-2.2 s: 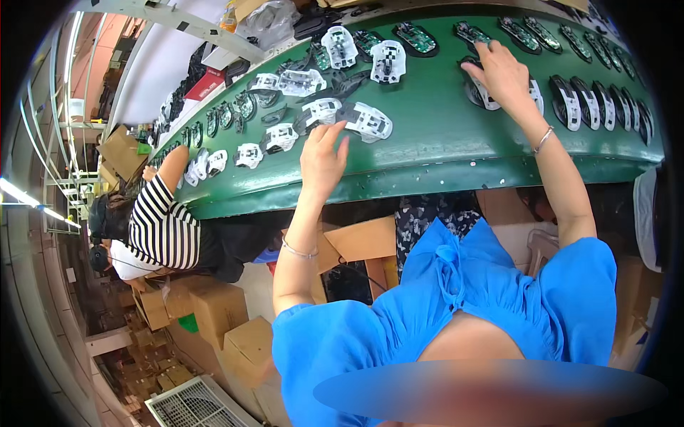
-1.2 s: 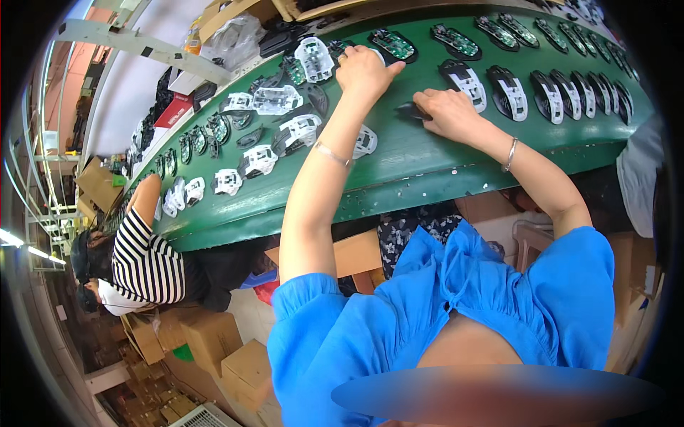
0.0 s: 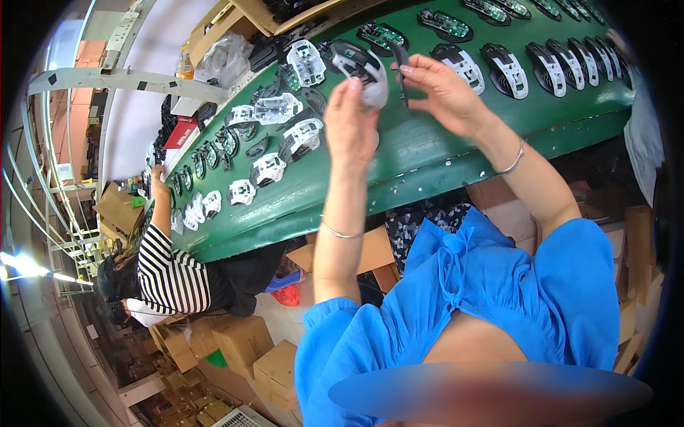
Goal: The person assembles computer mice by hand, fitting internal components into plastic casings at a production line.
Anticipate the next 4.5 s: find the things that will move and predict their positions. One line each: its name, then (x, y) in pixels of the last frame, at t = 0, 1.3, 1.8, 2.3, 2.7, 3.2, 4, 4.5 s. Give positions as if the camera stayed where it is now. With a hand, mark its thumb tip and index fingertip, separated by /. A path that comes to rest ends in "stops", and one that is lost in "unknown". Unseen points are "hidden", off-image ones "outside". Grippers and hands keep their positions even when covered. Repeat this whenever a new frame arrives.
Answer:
white and black mouse shell: (361, 73) (312, 128) (286, 152) (325, 140) (379, 147) (382, 167) (339, 104) (339, 104)
black mouse side panel: (402, 73) (360, 110) (363, 122) (383, 130) (419, 155) (405, 147) hidden hidden
left hand: (353, 83)/(356, 77) (318, 112)/(349, 94) (373, 141)/(336, 100) (380, 151)/(354, 106) (406, 175)/(394, 147) (396, 170)/(382, 125) (329, 176)/(348, 150) (309, 187)/(309, 155)
right hand: (403, 71)/(402, 74) (364, 103)/(378, 96) (365, 128)/(359, 118) (382, 104)/(385, 108) (419, 158)/(409, 125) (413, 147)/(410, 115) (354, 52)/(361, 51) (416, 85)/(409, 73)

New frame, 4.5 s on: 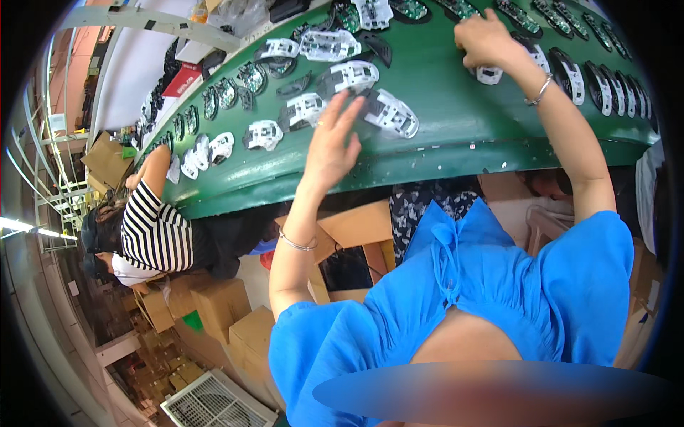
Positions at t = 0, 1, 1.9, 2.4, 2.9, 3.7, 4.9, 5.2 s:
white and black mouse shell: (390, 113) (408, 88) (392, 79) (391, 88) (407, 70) (421, 61) (448, 34) (455, 37)
white and black mouse shell: (348, 78) (348, 78) (348, 78) (348, 78) (348, 78) (348, 78) (371, 72) (385, 101)
black mouse side panel: (376, 47) (419, 87) (415, 85) (420, 93) (421, 79) (426, 75) (441, 37) hidden
left hand: (350, 136)/(362, 100) (367, 53)/(421, 69) (423, 99)/(376, 54) (416, 118)/(361, 60) (433, 100)/(391, 49) (421, 110)/(412, 74) (372, 92)/(355, 57) (371, 122)/(374, 83)
right hand: (476, 61)/(470, 49) (460, 86)/(435, 83) (434, 80)/(440, 58) (428, 107)/(453, 113) (425, 80)/(419, 75) (432, 41)/(440, 59) (442, 35)/(470, 23) (381, 52)/(379, 40)

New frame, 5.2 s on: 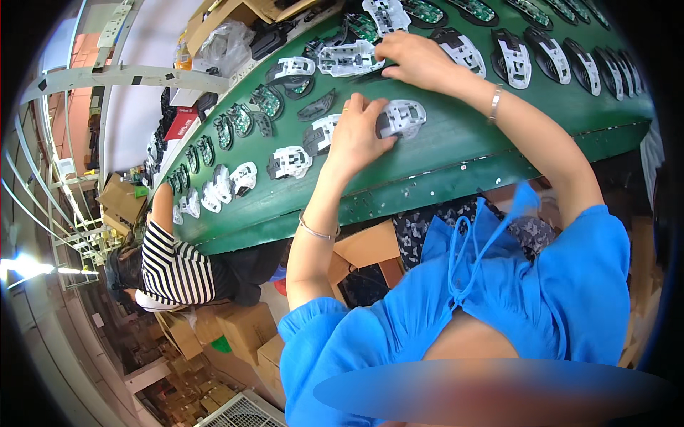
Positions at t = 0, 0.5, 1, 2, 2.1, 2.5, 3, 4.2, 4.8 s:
white and black mouse shell: (398, 118) (355, 125) (354, 128) (309, 145) (314, 138) (287, 140) (314, 149) (392, 146) (394, 86)
white and black mouse shell: (351, 58) (351, 58) (351, 58) (351, 58) (351, 58) (351, 58) (351, 58) (351, 58) (342, 42)
black mouse side panel: (381, 69) (382, 64) (357, 134) (318, 148) (318, 146) (316, 131) (359, 148) (398, 152) (397, 94)
left hand: (387, 140)/(385, 103) (348, 111)/(370, 112) (387, 111)/(379, 93) (356, 106)/(370, 83) (335, 105)/(356, 79) (363, 108)/(338, 81) (392, 143)/(347, 94) (393, 149)/(385, 102) (354, 63)/(350, 35)
right hand: (387, 71)/(383, 59) (410, 48)/(405, 51) (385, 66)/(398, 45) (386, 104)/(409, 108) (386, 108)/(408, 110) (378, 119)/(396, 112) (389, 124)/(384, 112) (420, 145)/(409, 110) (424, 78)/(427, 57)

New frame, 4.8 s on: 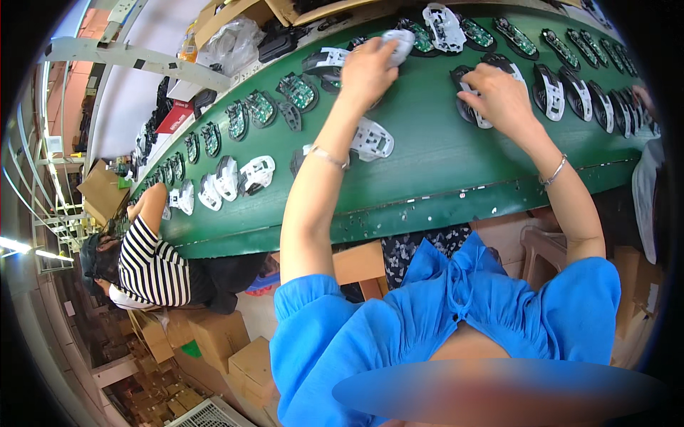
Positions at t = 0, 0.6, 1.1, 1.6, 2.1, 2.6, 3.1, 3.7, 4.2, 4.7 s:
white and black mouse shell: (472, 96) (511, 97) stops
white and black mouse shell: (389, 48) (328, 92) (374, 113) (381, 110) (402, 119) (416, 132) (428, 168) (457, 160) (466, 165) (477, 132)
white and black mouse shell: (369, 139) (369, 139) (369, 139) (369, 139) (369, 139) (369, 139) (369, 139) (369, 139) (369, 139) (419, 144)
black mouse side panel: hidden (389, 37) (401, 109) (422, 96) (422, 112) (423, 131) (435, 181) (457, 169) (463, 173) (449, 126)
left hand: (392, 72)/(393, 43) (314, 94)/(335, 79) (372, 115)/(382, 89) (376, 120)/(389, 85) (403, 124)/(393, 88) (438, 157)/(408, 98) (434, 186)/(404, 123) (443, 192)/(430, 141) (444, 186)/(430, 147) (403, 135)/(410, 98)
right hand: (463, 97)/(467, 78) (409, 37)/(394, 27) (382, 92)/(388, 45) (423, 87)/(439, 96) (419, 96)/(434, 105) (422, 129)/(439, 126) (435, 166)/(437, 159) (461, 177)/(451, 131) (472, 177)/(464, 149) (452, 147)/(469, 113)

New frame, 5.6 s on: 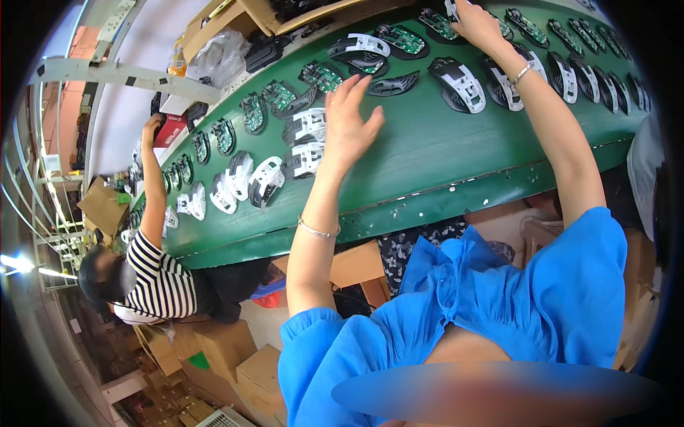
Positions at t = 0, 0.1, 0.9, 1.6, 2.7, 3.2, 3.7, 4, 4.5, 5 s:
white and black mouse shell: (453, 10) (457, 10) (340, 150) (352, 145) (339, 148) (359, 159) (389, 141) (416, 146) (418, 156) (425, 155)
black mouse side panel: (392, 84) (392, 84) (392, 84) (394, 131) (363, 139) (387, 164) (401, 150) (422, 153) (422, 162) (423, 161)
left hand: (378, 110)/(368, 79) (389, 113)/(379, 80) (347, 151)/(348, 137) (333, 128)/(365, 126) (358, 137)/(363, 126) (393, 173)/(351, 119) (400, 169)/(373, 119) (418, 169)/(410, 148) (404, 174)/(401, 153) (404, 168)/(397, 145)
right hand: (454, 20)/outside (463, 21)/outside (371, 147)/(350, 120) (406, 138)/(410, 133) (380, 138)/(398, 134) (392, 155)/(382, 141) (416, 126)/(417, 131) (425, 132)/(423, 97) (429, 155)/(415, 131) (430, 157)/(408, 128)

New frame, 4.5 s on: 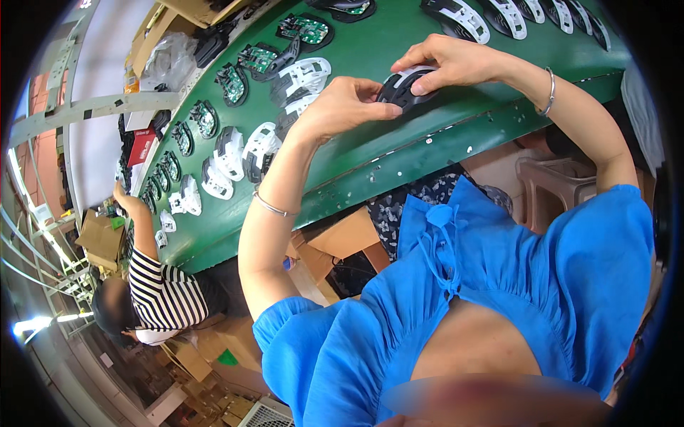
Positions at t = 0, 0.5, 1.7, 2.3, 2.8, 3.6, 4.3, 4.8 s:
white and black mouse shell: (408, 85) (417, 83) (387, 56) (387, 56) (387, 56) (387, 56) hidden hidden
white and black mouse shell: (300, 80) (300, 80) (294, 81) (256, 62) (269, 63) (266, 72) (272, 93) (292, 116)
black mouse side panel: (413, 95) (414, 94) (383, 61) (383, 61) (383, 61) hidden hidden hidden
black mouse side panel: (282, 60) (282, 60) (287, 57) (246, 11) (248, 64) (265, 84) (280, 108) (309, 135)
left hand: (396, 113)/(388, 96) (393, 108)/(381, 89) (304, 96)/(282, 71) (230, 61)/(261, 49) (287, 65)/(296, 49) (267, 71)/(281, 57) (314, 105)/(262, 69) (334, 135)/(269, 90)
right hand: (417, 90)/(398, 71) (419, 92)/(390, 69) (313, 44)/(293, 43) outside (262, 18)/outside (293, 66)/(321, 53) (306, 99)/(298, 89) (322, 116)/(320, 87)

